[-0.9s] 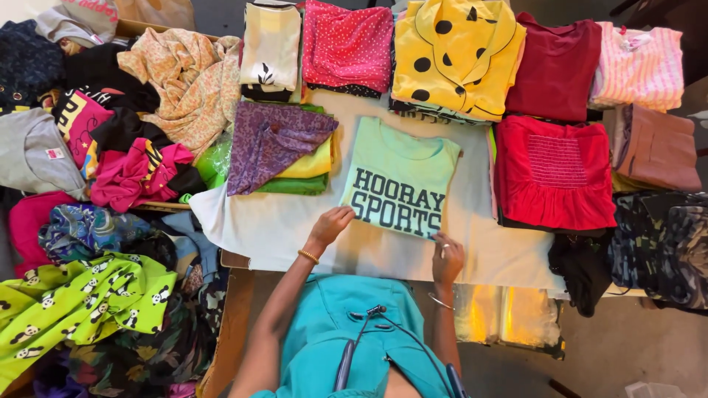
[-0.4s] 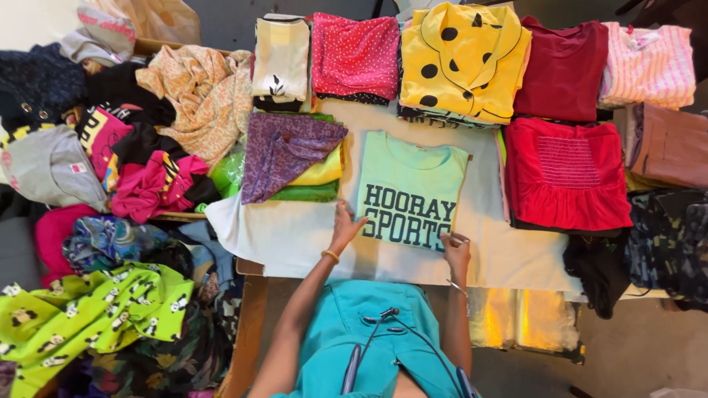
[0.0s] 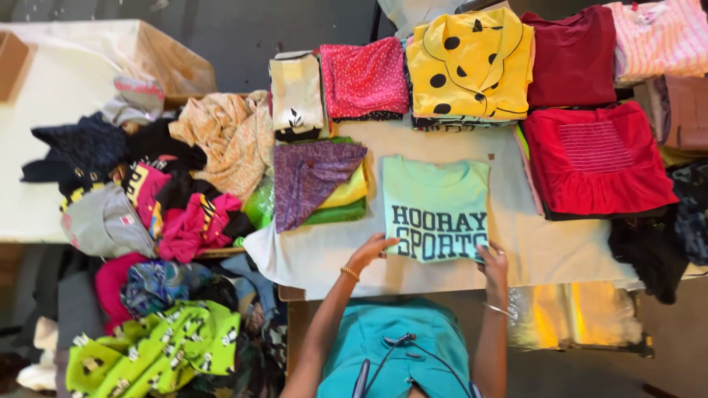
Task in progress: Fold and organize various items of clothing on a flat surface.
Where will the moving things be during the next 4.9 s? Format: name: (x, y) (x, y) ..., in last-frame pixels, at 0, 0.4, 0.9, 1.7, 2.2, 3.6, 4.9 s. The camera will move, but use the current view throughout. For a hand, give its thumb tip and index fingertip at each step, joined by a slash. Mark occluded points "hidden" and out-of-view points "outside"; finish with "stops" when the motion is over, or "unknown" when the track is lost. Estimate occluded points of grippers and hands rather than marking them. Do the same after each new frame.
mint green HOORAY SPORTS T-shirt: (436, 210) (505, 256) (699, 73) (618, 143) (619, 159) stops
magenta garment with yellow and black print: (197, 227) (197, 227) (197, 227) (197, 227) (197, 227) (197, 227) (377, 295)
dusty pink patterned cloth: hidden hidden hidden hidden hidden (194, 306) (222, 328)
left hand: (399, 239)/(398, 240) (426, 239)/(430, 240) (609, 101)/(608, 93) (559, 194)/(548, 193) (529, 221)/(521, 219) (179, 314)/(172, 314) (420, 348)/(415, 330)
right hand: (478, 245)/(485, 239) (593, 282)/(579, 282) outside (659, 199)/(663, 196) (542, 244)/(566, 238) (458, 212)/(469, 200) (446, 228)/(459, 225)

